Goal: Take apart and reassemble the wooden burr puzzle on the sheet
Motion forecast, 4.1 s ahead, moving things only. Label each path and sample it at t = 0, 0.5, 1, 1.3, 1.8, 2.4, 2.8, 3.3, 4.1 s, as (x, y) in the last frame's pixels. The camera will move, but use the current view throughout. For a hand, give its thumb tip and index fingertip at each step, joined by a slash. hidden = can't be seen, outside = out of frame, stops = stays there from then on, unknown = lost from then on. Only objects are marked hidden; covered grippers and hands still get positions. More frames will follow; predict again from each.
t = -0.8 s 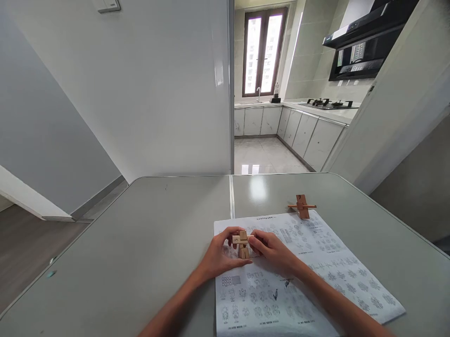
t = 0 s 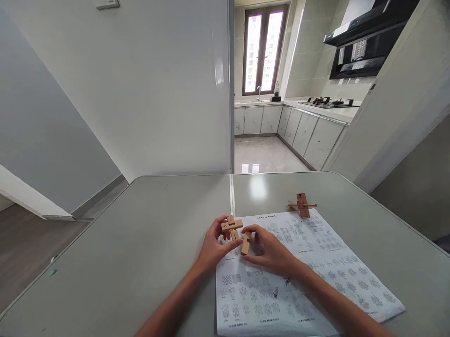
light wooden burr puzzle: (231, 227) (231, 227) (230, 226) (231, 226) (231, 227) (230, 226) (231, 227) (241, 237) (241, 242)
light wooden notched piece: (246, 243) (249, 235) (247, 233) (255, 236) (253, 227) (247, 222) (243, 234) hidden hidden
left hand: (242, 240)/(232, 218) (242, 239)/(232, 219) (242, 237)/(231, 218) (242, 237)/(231, 218) (242, 240)/(232, 218) (240, 236)/(229, 216) (241, 238)/(229, 217) (247, 252)/(244, 229) (246, 256)/(243, 232)
right hand: (245, 257)/(244, 235) (258, 223)/(251, 234) (256, 224)/(250, 232) (256, 227)/(251, 233) (256, 225)/(248, 232) (253, 228)/(251, 238) (249, 237)/(252, 249) (248, 240)/(261, 256) (248, 240)/(264, 253)

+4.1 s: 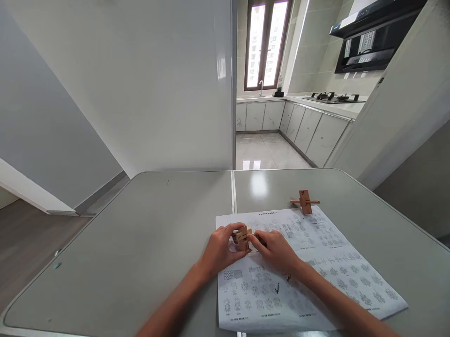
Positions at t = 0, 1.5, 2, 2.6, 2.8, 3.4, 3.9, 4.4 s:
light wooden burr puzzle: (242, 238) (243, 240) (242, 237) (247, 226) (269, 206) (289, 206) stops
left hand: (247, 252)/(244, 228) (251, 255)/(245, 232) (255, 257)/(245, 228) (248, 242)/(242, 215) (241, 230)/(238, 214) (242, 232)/(240, 228) (244, 233)/(244, 235) (243, 233)/(245, 236)
right hand: (249, 236)/(265, 248) (249, 239)/(261, 254) (252, 233)/(248, 239) (256, 222)/(256, 239) (268, 210)/(268, 216) (286, 205)/(288, 209) (250, 230)/(252, 237) (248, 235)/(248, 242)

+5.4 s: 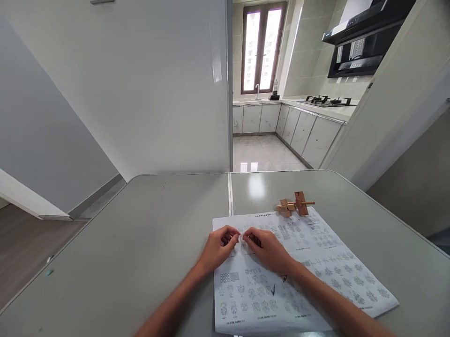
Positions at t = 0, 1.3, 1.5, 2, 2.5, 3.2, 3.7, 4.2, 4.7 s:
dark wooden cross puzzle: (301, 203) (300, 203) (300, 203) (305, 204) (268, 211) (239, 236) stops
left hand: (240, 235)/(242, 238) (239, 235)/(240, 239) (239, 235)/(240, 238) (238, 235)/(240, 239) (239, 236)/(240, 238) (250, 261)/(239, 219) (243, 252)/(239, 220) (245, 254)/(240, 223) (246, 256)/(240, 221)
right hand: (245, 237)/(246, 245) (307, 198)/(312, 202) (307, 198)/(310, 203) (312, 201)/(323, 206) (277, 210)/(273, 210) (252, 230)/(247, 231) (250, 230)/(246, 234) stops

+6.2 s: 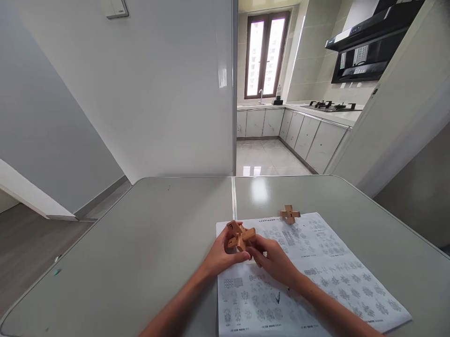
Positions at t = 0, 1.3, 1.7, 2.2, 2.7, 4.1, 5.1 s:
dark wooden cross puzzle: (240, 237) (238, 242) (237, 242) (234, 243) (232, 251) (253, 226) (249, 228)
dark wooden slat with side notch: hidden (251, 239) (246, 241) (242, 242) (236, 223) (231, 231) (221, 232)
left hand: (250, 257)/(244, 225) (247, 264)/(243, 224) (246, 261)/(240, 224) (242, 258)/(233, 224) (225, 229)/(222, 216) (234, 239)/(230, 220) (233, 238)/(232, 225)
right hand: (248, 247)/(251, 254) (244, 254)/(251, 260) (242, 255)/(247, 260) (242, 255)/(248, 261) (239, 259)/(246, 266) (258, 231)/(263, 241) (255, 235)/(259, 245)

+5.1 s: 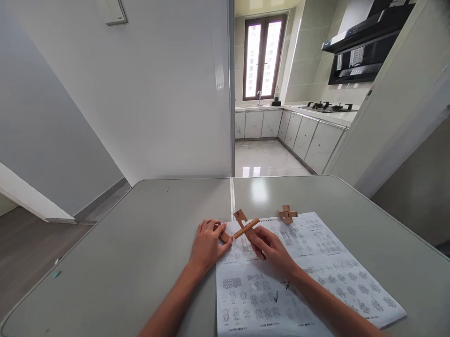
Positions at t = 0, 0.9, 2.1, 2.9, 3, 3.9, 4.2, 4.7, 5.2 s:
dark wooden cross puzzle: (247, 228) (242, 240) (255, 239) (248, 236) (247, 235) (222, 228) stops
dark wooden slotted slat: hidden (234, 231) (218, 231) (222, 235) (222, 234) (220, 234) (219, 235) hidden hidden
left hand: (231, 238)/(231, 226) (230, 227)/(233, 240) (207, 215)/(209, 225) (213, 223)/(210, 228) (214, 223)/(210, 226) (230, 237)/(217, 213) stops
right hand: (252, 235)/(256, 245) (252, 245)/(240, 232) (256, 229)/(249, 231) (247, 238)/(242, 237) (247, 239)/(242, 237) (248, 237)/(242, 232) (251, 233)/(246, 231) (286, 207)/(286, 205) (282, 208)/(284, 210)

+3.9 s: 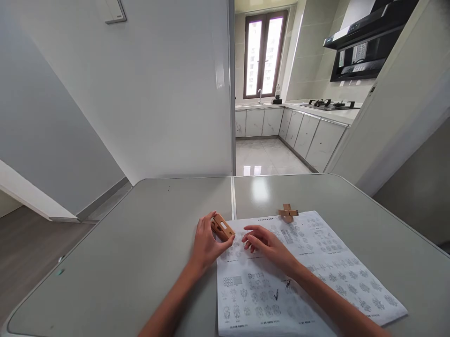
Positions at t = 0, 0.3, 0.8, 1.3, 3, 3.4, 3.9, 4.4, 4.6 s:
light wooden burr puzzle: (288, 213) (288, 213) (288, 213) (289, 210) (239, 231) (244, 236) stops
left hand: (231, 235)/(218, 212) (229, 235)/(217, 215) (230, 236)/(216, 215) (230, 234)/(215, 212) (236, 236)/(247, 224) (247, 246)/(246, 223) (246, 242)/(250, 235) (249, 247)/(251, 232) (251, 252)/(246, 227)
right hand: (249, 235)/(243, 231) (252, 232)/(247, 230) (287, 205)/(286, 204) (283, 207)/(285, 208) (251, 239)/(246, 238) (245, 242)/(245, 244) (252, 238)/(248, 236) (253, 238)/(252, 242) (253, 236)/(252, 241)

